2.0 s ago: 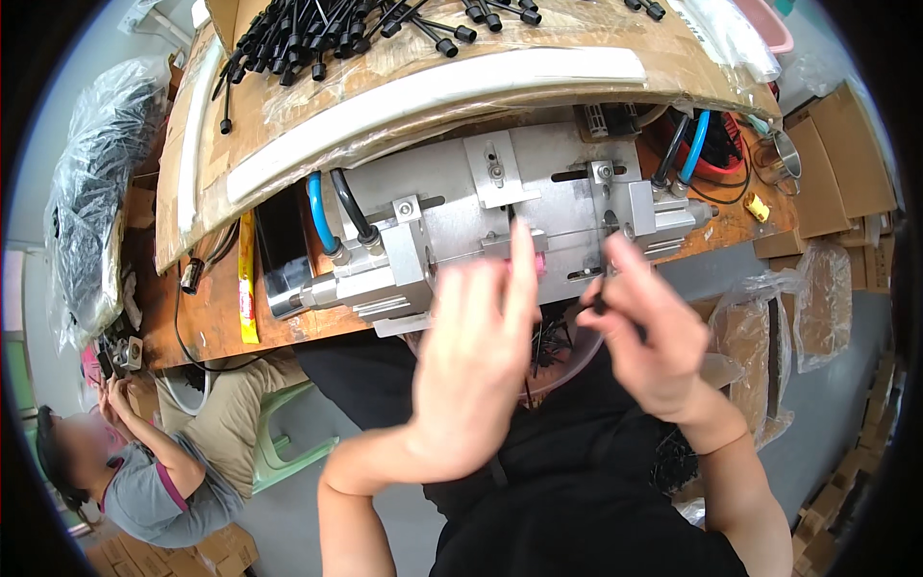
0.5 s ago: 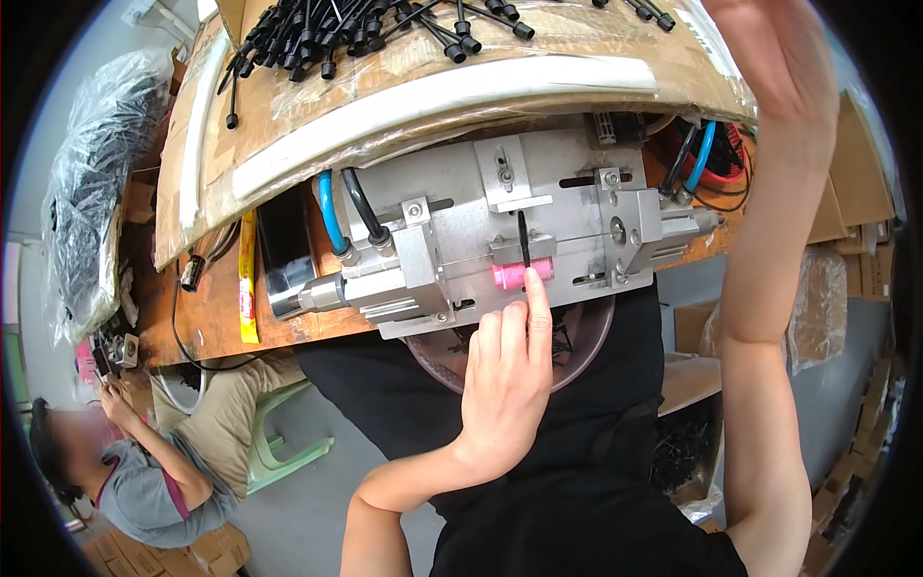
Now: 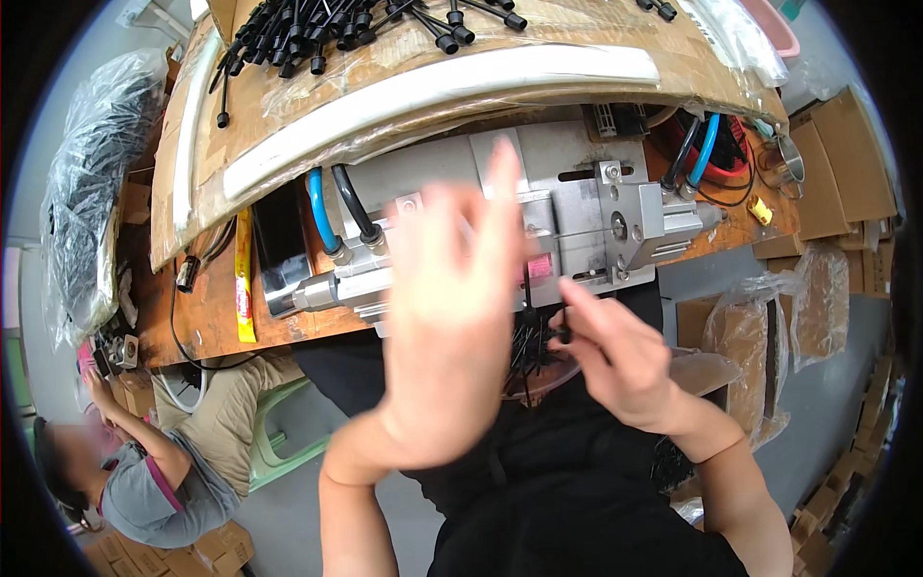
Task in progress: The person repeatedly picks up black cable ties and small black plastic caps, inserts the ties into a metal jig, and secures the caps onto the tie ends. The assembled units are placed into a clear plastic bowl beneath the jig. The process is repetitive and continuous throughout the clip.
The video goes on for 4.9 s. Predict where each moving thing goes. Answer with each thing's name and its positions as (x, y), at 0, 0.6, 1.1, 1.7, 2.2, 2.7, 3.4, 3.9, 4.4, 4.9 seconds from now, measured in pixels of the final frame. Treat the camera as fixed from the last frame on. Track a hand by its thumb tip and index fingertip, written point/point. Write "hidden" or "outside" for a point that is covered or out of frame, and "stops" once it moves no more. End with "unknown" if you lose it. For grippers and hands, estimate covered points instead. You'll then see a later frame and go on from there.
black cable tie: (557, 267) (527, 279) hidden hidden hidden hidden hidden hidden hidden hidden
black cable tie: hidden hidden (323, 25) (521, 238) hidden hidden hidden hidden hidden hidden
black cable tie: hidden hidden hidden (751, 33) (523, 260) (534, 264) hidden hidden hidden hidden
black cable tie: hidden hidden (417, 1) (417, 1) (411, 37) (405, 83) (512, 244) hidden hidden hidden
black cable tie: hidden hidden hidden hidden hidden hidden (671, 61) (522, 254) hidden hidden
black cable tie: hidden hidden (453, 27) (453, 27) (453, 27) (453, 27) (453, 27) (453, 27) (505, 124) (550, 236)
small black plastic cap: hidden hidden hidden (531, 10) (531, 10) (531, 10) (531, 10) (531, 10) (566, 82) (595, 168)
left hand: (499, 235)/(511, 150) (444, 19)/(433, 15) (354, 111)/(342, 43) (518, 332)/(526, 259) (432, 38)/(416, 4) (408, 229)/(427, 146) (507, 343)/(512, 263) (482, 341)/(477, 254) (497, 53)/(468, 34) (520, 318)/(545, 253)
right hand: (570, 334)/(569, 276) (581, 259)/(584, 194) outside (770, 91)/(744, 51) (543, 330)/(532, 278) (556, 98)/(521, 53) (648, 174)/(641, 112) (531, 330)/(524, 272) (532, 5)/outside (597, 147)/(572, 152)

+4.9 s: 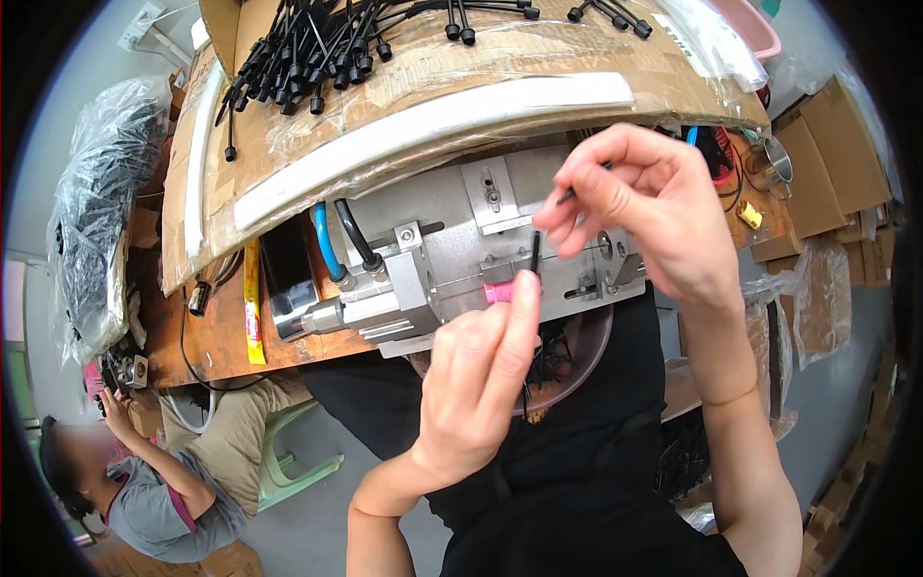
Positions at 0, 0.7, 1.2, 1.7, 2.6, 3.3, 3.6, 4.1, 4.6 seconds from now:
black cable tie: (535, 257) (569, 347) (512, 268) hidden hidden hidden hidden hidden hidden
small black plastic cap: (574, 190) (585, 288) (506, 242) hidden hidden hidden hidden hidden hidden
black cable tie: hidden hidden hidden hidden (407, 116) (513, 257) (527, 285) hidden hidden
black cable tie: hidden hidden hidden hidden outside (726, 114) (553, 278) (513, 284) hidden
black cable tie: hidden hidden hidden hidden (475, 36) (475, 36) (475, 36) (475, 36) (511, 270)
left hand: (512, 335)/(530, 274) (539, 417)/(565, 352) (513, 353)/(521, 278) (459, 53)/(467, 22) (419, 205)/(407, 163) (511, 352)/(515, 280) (377, 179)/(385, 120) (452, 337)/(452, 245) (512, 352)/(517, 280)
right hand: (572, 172)/(551, 177) (559, 312)/(555, 313) (605, 262)/(591, 239) outside outside (726, 240)/(719, 182) (551, 350)/(553, 296) (542, 281)/(529, 215) (530, 27)/(521, 10)

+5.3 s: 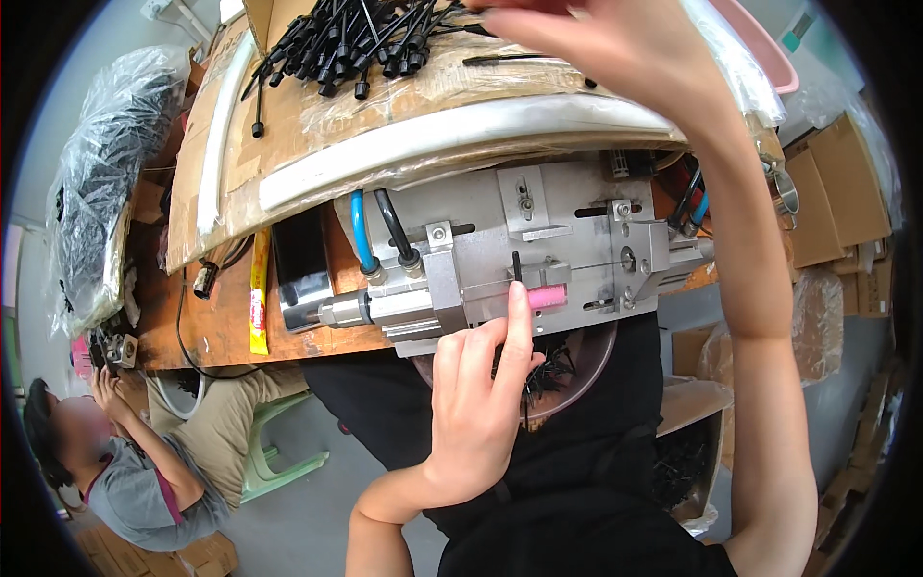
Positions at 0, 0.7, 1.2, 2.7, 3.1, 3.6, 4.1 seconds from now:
black cable tie: (516, 268) (585, 306) (531, 275) hidden hidden hidden hidden
small black plastic cap: (477, 29) (598, 279) (523, 250) hidden hidden hidden hidden
black cable tie: (516, 58) (516, 58) (516, 58) (506, 231) (545, 262) hidden hidden
black cable tie: hidden hidden hidden (715, 60) (771, 131) (538, 289) hidden
left hand: (525, 360)/(531, 286) (537, 370)/(578, 323) (531, 360)/(540, 294) (522, 326)/(523, 273) (553, 343)/(547, 287) (535, 387)/(527, 321) (555, 246)/(585, 176)
right hand: (504, 35)/(493, 24) (598, 242)/(582, 252) (612, 252)/(592, 240) (728, 57)/(694, 31) (771, 235)/(756, 176) (549, 359)/(548, 308) (586, 79)/(580, 52)

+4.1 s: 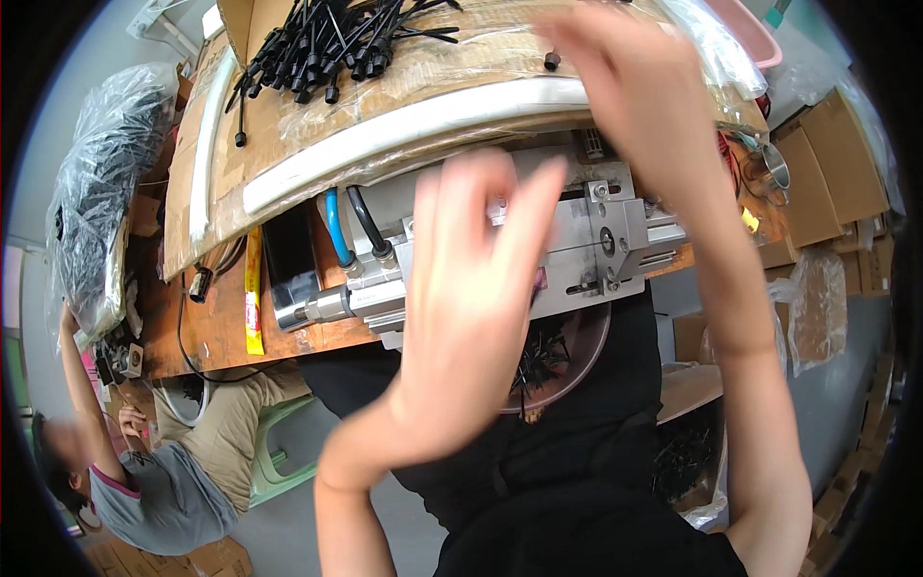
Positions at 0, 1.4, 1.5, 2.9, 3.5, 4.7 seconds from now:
black cable tie: (552, 55) (518, 252) (518, 252) hidden hidden hidden
black cable tie: hidden hidden hidden (443, 31) (571, 29) (521, 257)
small black plastic cap: hidden hidden hidden hidden (651, 32) (515, 232)
left hand: (528, 229)/(551, 156) (509, 345)/(522, 275) (509, 345)/(522, 275) (414, 47)/(423, 35) (571, 44)/(570, 22) (518, 341)/(520, 273)
right hand: (554, 62)/(547, 36) (729, 232)/(725, 204) (730, 235)/(726, 207) (461, 1)/outside (649, 33)/(645, 29) (594, 198)/(568, 188)

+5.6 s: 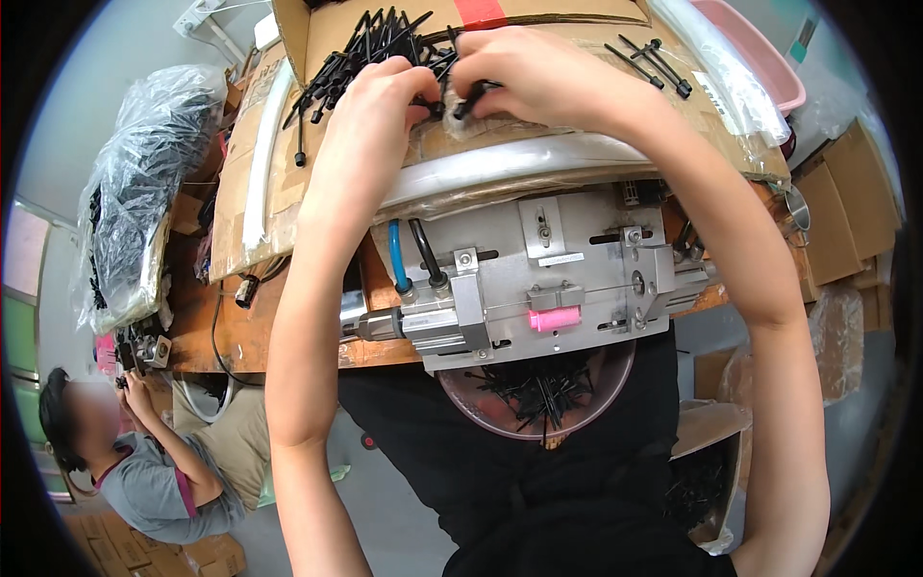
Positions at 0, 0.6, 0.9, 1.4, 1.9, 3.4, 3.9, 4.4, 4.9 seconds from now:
black cable tie: (431, 105) (473, 174) (562, 290) (564, 309) hidden hidden hidden hidden hidden
black cable tie: (467, 101) (524, 183) (552, 229) (591, 304) (559, 297) hidden hidden hidden hidden
black cable tie: hidden hidden hidden hidden hidden (621, 300) (561, 305) hidden hidden
black cable tie: hidden hidden hidden hidden hidden hidden hidden (463, 108) (544, 301)
left hand: (416, 111)/(429, 93) (485, 279)/(487, 205) (553, 373)/(561, 312) (547, 391)/(552, 321) (525, 334)/(546, 253) (543, 382)/(552, 313) (521, 387)/(527, 315) (467, 119)/(465, 98) (533, 374)/(550, 310)
right hand: (483, 107)/(466, 92) (608, 26)/outside (777, 113)/(728, 45) (587, 372)/(596, 317) (575, 369)/(573, 303) (604, 362)/(615, 312) (565, 377)/(561, 313) (493, 78)/(493, 70) (686, 18)/outside

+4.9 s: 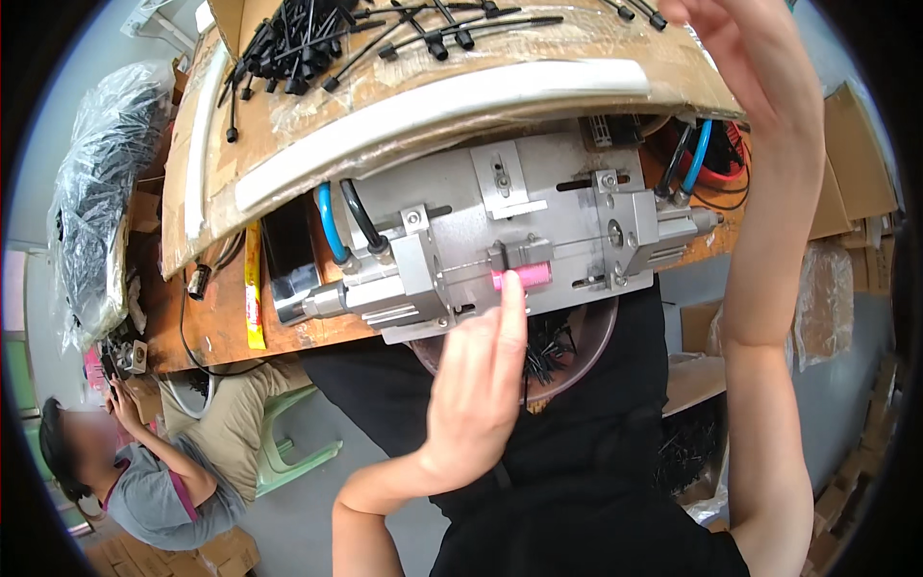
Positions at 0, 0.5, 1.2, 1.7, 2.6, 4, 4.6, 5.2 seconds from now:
black cable tie: (505, 260) (517, 253) (387, 254) (588, 223) hidden hidden hidden hidden
black cable tie: hidden (690, 42) (526, 264) hidden hidden hidden hidden hidden
black cable tie: (476, 26) (476, 26) (476, 26) (476, 26) (459, 34) (529, 268) (525, 297) hidden
black cable tie: hidden hidden hidden (413, 33) (413, 33) (413, 33) (424, 22) (523, 253)
black cable tie: hidden hidden hidden (436, 22) (436, 22) (436, 22) outside hidden
left hand: (500, 343)/(510, 271) (515, 340)/(545, 284) (440, 321)/(437, 282) (544, 318)/(578, 250) (351, 189)/(356, 113) (500, 361)/(484, 284) (427, 47)/(435, 18) (513, 351)/(523, 277)
right hand: outside (688, 139)/(687, 86) (539, 333)/(527, 282) (555, 297)/(551, 260) (482, 29)/(477, 19) (539, 344)/(536, 288) (525, 40)/(498, 11) outside

